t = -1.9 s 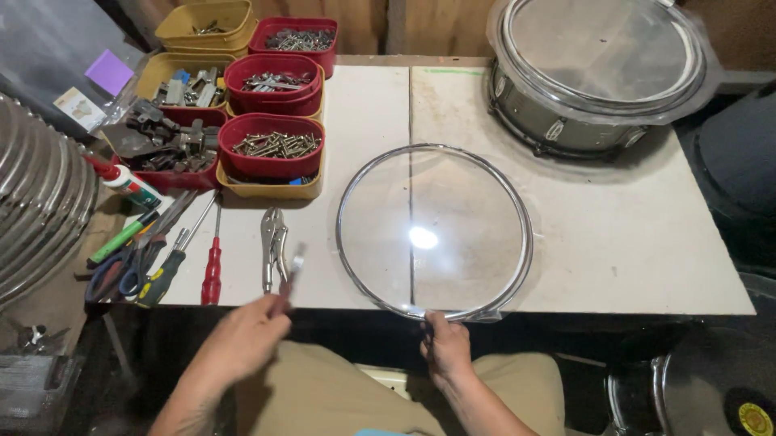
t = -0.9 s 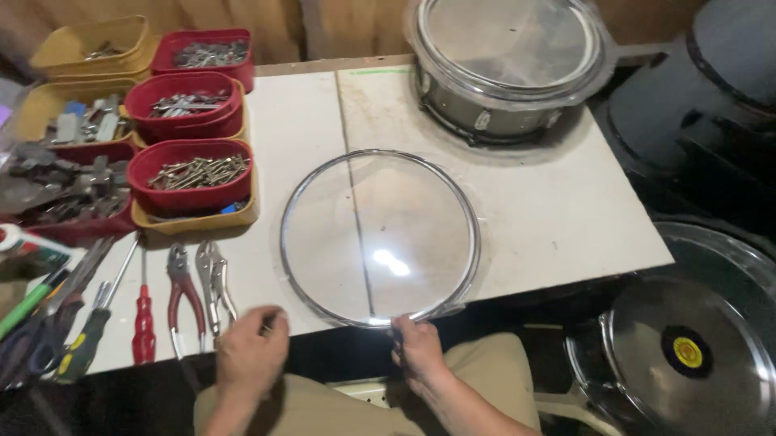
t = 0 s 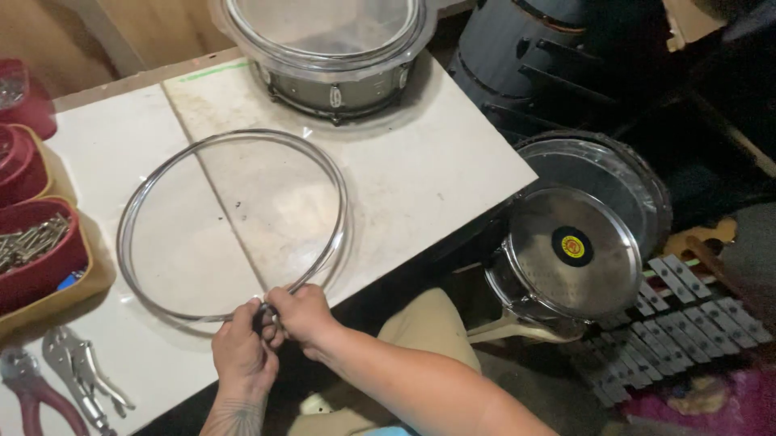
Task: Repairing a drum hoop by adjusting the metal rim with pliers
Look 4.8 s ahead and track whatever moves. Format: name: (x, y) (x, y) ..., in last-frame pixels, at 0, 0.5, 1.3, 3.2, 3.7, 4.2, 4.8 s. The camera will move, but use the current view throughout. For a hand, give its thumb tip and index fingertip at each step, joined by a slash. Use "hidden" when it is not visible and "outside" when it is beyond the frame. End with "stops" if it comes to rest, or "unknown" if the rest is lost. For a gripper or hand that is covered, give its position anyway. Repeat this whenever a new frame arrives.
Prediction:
snare drum with yellow sticker: (564, 257) (564, 257) (564, 257) hidden hidden (591, 282) (591, 282)
right hand: (268, 299)/(269, 315) (271, 296)/(277, 311) (512, 258)/(500, 271) unknown

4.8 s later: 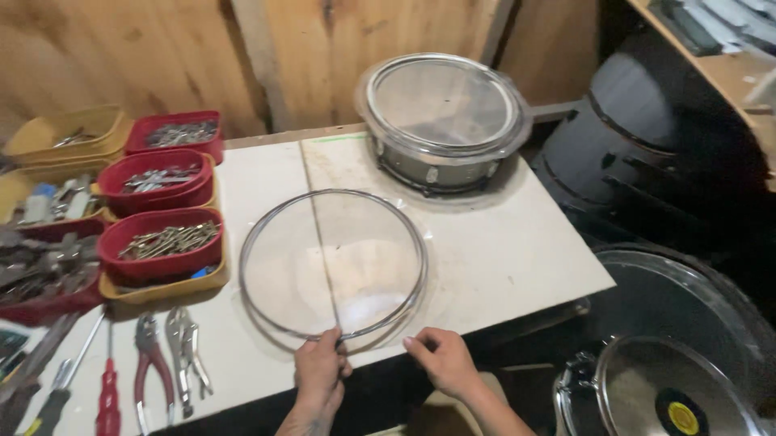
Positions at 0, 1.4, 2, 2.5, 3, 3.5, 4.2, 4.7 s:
left hand: (338, 327)/(339, 339) (311, 364)/(312, 363) (167, 396)/(147, 386) (172, 394)/(150, 387) stops
right hand: (406, 340)/(415, 356) (358, 312)/(365, 326) stops

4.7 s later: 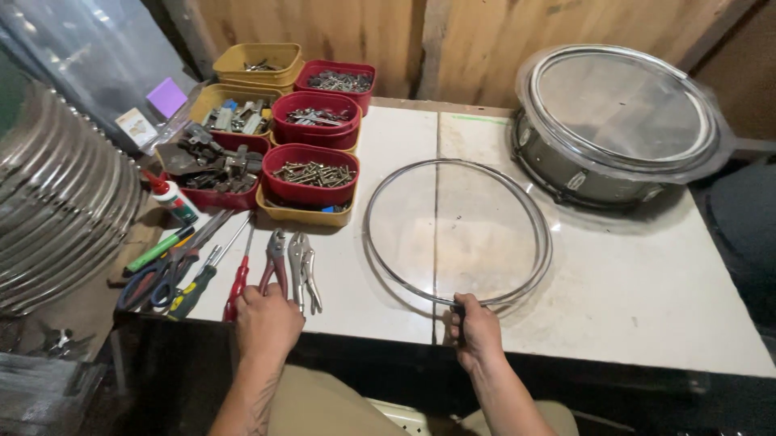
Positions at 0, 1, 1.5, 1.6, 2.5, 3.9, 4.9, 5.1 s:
silver locking pliers: (303, 269) (303, 269) (303, 269) (303, 269) (322, 265) (424, 325) (431, 322) (429, 321)
left hand: (287, 304)/(273, 293) (289, 304)/(271, 294) (290, 304)/(272, 294) (290, 302)/(271, 294) (309, 307)/(305, 291) (422, 359)/(413, 349) (432, 347)/(430, 335) (430, 342)/(431, 329)
right hand: (458, 293)/(463, 309) (458, 293)/(452, 307) (457, 292)/(453, 307) (457, 292)/(453, 307) (458, 293)/(464, 309) (442, 284)/(450, 300) stops

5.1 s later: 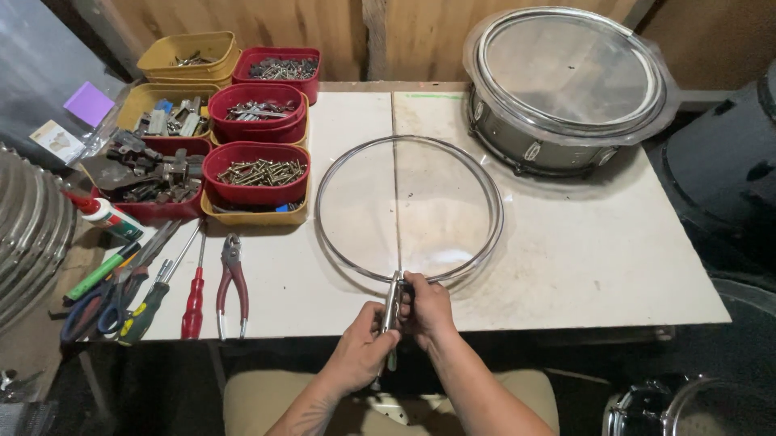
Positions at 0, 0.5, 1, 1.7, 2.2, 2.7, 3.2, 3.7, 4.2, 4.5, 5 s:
silver locking pliers: (392, 311) (393, 313) (393, 314) (395, 323) (394, 324) (394, 324) (395, 323) (395, 322) (399, 320) (407, 323) (432, 336)
left hand: (393, 333)/(394, 320) (397, 331)/(392, 322) (401, 332)/(396, 304) (404, 328)/(396, 306) (404, 329)/(395, 308) (405, 327)/(396, 306) (406, 328)/(396, 307) (406, 326)/(394, 308) (408, 325)/(400, 309) (409, 328)/(406, 318) (340, 305)/(350, 270)
right hand: (406, 271)/(413, 291) (405, 272)/(409, 287) (405, 273)/(412, 294) (386, 400)/(374, 404) (388, 388)/(369, 395) (389, 387)/(370, 393) (380, 390)/(397, 406) (375, 390)/(391, 400) (397, 368)/(399, 367) (396, 375)/(395, 375) (431, 389)/(438, 390)

